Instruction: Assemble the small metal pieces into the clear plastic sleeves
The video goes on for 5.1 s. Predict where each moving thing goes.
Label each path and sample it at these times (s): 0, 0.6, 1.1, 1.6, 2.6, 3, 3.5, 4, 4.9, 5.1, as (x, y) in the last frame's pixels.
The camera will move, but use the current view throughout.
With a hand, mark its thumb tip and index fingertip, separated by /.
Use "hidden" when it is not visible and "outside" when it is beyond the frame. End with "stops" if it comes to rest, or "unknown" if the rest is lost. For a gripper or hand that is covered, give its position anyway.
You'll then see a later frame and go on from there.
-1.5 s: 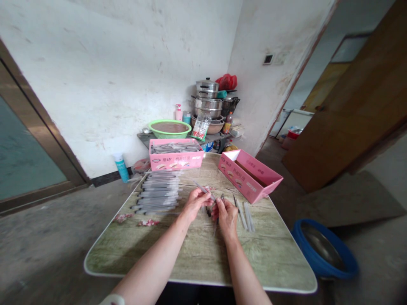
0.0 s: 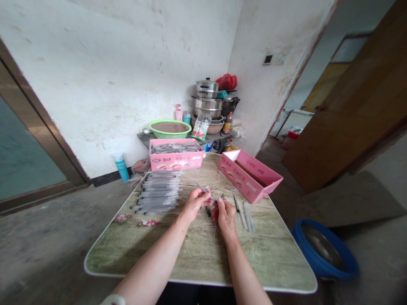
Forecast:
translucent pen barrel: (205, 191) (205, 192) (219, 189) (219, 188) (210, 198) (210, 198) (208, 196) (205, 192) (165, 174) (163, 173)
small clear end cap: hidden hidden (204, 195) (206, 195) (193, 186) (194, 187) (195, 185) hidden hidden hidden
left hand: (211, 193)/(210, 192) (211, 193)/(211, 192) (209, 197)/(207, 195) (207, 198)/(206, 195) (194, 182)/(192, 183) (196, 183)/(193, 184) (196, 182)/(195, 181) (199, 184)/(201, 183) (168, 176)/(175, 176) (176, 177)/(181, 172)
right hand: (219, 199)/(215, 210) (217, 200)/(214, 210) (228, 198)/(223, 209) (228, 198)/(222, 209) (218, 201)/(218, 215) (219, 201)/(219, 213) (219, 201)/(218, 213) (219, 199)/(214, 210) (233, 199)/(226, 204) (239, 200)/(231, 202)

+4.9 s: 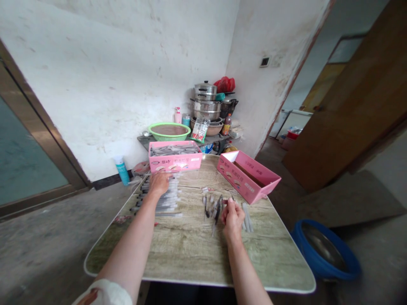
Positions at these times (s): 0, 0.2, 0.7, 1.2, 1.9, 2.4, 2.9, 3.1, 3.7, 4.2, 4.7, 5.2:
translucent pen barrel: (246, 217) (246, 217) (246, 217) (246, 217) (246, 217) (246, 217) (235, 212) (231, 209) (215, 202) (231, 203) (231, 202) (223, 203)
thin pen refill: hidden hidden hidden hidden (209, 200) (211, 200) (203, 194) (200, 192) (194, 189) (205, 225) (204, 226) (206, 223)
left hand: (167, 178)/(173, 177) (174, 179)/(179, 174) (203, 201)/(207, 200) (200, 202)/(204, 200) (207, 200)/(212, 199) (211, 198)/(212, 200) (206, 192)/(205, 194) (202, 189)/(202, 190) (195, 184)/(197, 184) (216, 214)/(215, 220) (217, 219)/(216, 224) (217, 215)/(218, 214)
right hand: (231, 199)/(224, 204) (237, 200)/(229, 203) (230, 201)/(226, 203) (225, 211)/(225, 214) (227, 212)/(226, 214) (217, 208)/(218, 210) (232, 209)/(234, 213) (227, 208)/(228, 212) (217, 204)/(216, 199) (233, 200)/(233, 200) (233, 200)/(233, 199) (226, 200)/(225, 198)

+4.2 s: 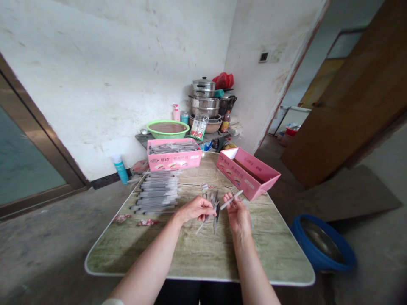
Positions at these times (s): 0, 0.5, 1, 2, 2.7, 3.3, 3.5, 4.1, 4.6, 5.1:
translucent pen barrel: (231, 200) (231, 199) (224, 200) (194, 191) (196, 188) (198, 189) (199, 189) (201, 191) stops
small dark pen tip: hidden hidden hidden (208, 212) (207, 210) (212, 202) stops
left hand: (216, 211)/(216, 217) (217, 216)/(217, 221) (218, 211)/(218, 211) (197, 188)/(199, 188) (200, 190)/(201, 187) (207, 194)/(206, 192) (208, 195)/(207, 194) stops
right hand: (233, 197)/(234, 196) (233, 197)/(234, 196) (226, 197)/(225, 195) (220, 204)/(217, 204) (208, 212)/(207, 215) (215, 201)/(214, 198) (213, 202)/(213, 203) (214, 202)/(212, 202) (214, 202)/(213, 202) (216, 198)/(213, 208)

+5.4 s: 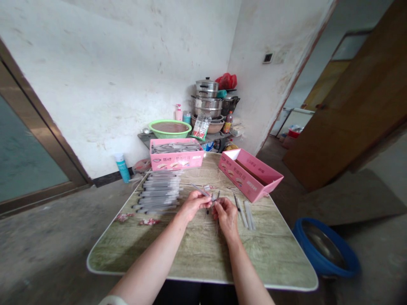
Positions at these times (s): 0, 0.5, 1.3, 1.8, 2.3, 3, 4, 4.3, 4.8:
translucent pen barrel: (204, 192) (204, 192) (204, 192) (204, 192) (205, 192) (225, 186) (226, 187) (217, 189) (208, 195)
small clear end cap: hidden hidden hidden hidden hidden hidden (217, 205) (194, 181) (193, 182)
left hand: (211, 198)/(210, 196) (212, 198)/(211, 196) (212, 197)/(211, 196) (212, 198)/(211, 197) (213, 198)/(212, 198) (210, 213)/(211, 210) (220, 214)/(222, 210) (198, 185)/(196, 181) (194, 183)/(192, 179)
right hand: (216, 201)/(215, 205) (218, 200)/(214, 208) (217, 201)/(214, 206) (217, 200)/(214, 209) (218, 200)/(215, 210) (233, 198)/(229, 205) (233, 198)/(229, 205) (225, 199)/(225, 204) (217, 202)/(218, 209)

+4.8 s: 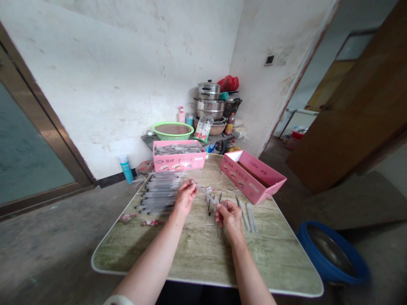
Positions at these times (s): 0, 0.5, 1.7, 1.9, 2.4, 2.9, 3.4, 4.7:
translucent pen barrel: (209, 197) (209, 196) (207, 199) (205, 196) (177, 174) (166, 176) (166, 176) hidden
left hand: (196, 185)/(194, 181) (198, 185)/(195, 181) (199, 184)/(200, 180) (198, 184)/(198, 178) (181, 175)/(179, 166) (170, 186)/(178, 181) (209, 192)/(214, 184) (213, 194)/(214, 192)
right hand: (218, 203)/(219, 211) (218, 204)/(218, 210) (214, 206)/(212, 213) (213, 204)/(211, 212) (224, 201)/(220, 211) (245, 201)/(238, 203) (235, 202)/(232, 204) (222, 208)/(221, 210)

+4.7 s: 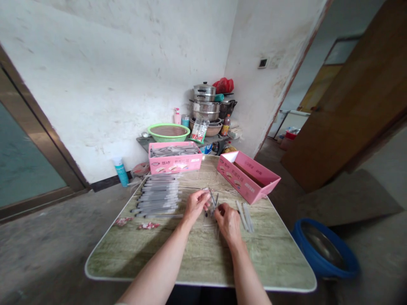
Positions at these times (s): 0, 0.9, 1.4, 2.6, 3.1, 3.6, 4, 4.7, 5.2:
translucent pen barrel: (242, 215) (237, 198) (241, 202) (221, 205) (204, 199) (197, 190) (198, 190) (200, 192) (205, 195)
thin pen refill: (211, 197) (206, 198) (211, 225) (212, 229) hidden hidden hidden hidden hidden
small dark pen tip: hidden hidden hidden (242, 212) (242, 212) (243, 210) (244, 209) (217, 206) (215, 207)
left hand: (210, 195)/(211, 193) (208, 194)/(210, 196) (221, 219)/(223, 223) (221, 211)/(220, 215) (207, 193)/(207, 196) (204, 192)/(205, 192) (204, 192)/(205, 192) (208, 194)/(207, 194) (212, 198)/(211, 198)
right hand: (218, 208)/(218, 211) (238, 206)/(238, 208) (242, 201)/(242, 206) (223, 203)/(225, 211) (208, 217)/(211, 220) (242, 202)/(236, 209) (244, 211)/(243, 212) (219, 204)/(218, 206) (217, 205)/(217, 206)

